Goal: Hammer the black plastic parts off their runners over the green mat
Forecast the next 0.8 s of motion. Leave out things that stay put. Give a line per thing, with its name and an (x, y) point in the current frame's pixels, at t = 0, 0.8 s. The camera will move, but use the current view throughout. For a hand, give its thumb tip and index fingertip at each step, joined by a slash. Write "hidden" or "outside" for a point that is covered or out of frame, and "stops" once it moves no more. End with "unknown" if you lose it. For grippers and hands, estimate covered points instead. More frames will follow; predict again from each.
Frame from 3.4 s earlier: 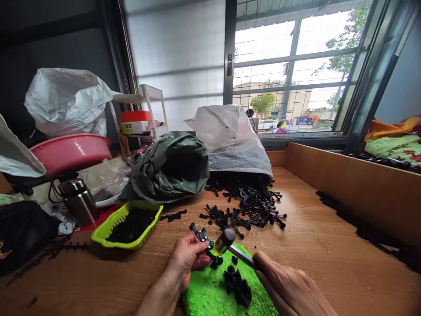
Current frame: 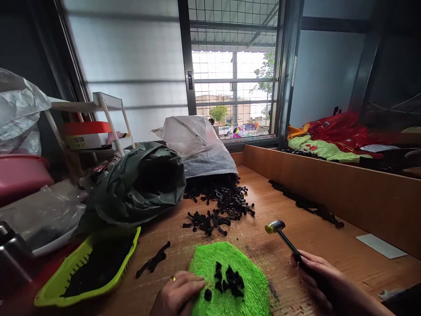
left hand: (198, 291)/(211, 285) (195, 270)/(198, 280)

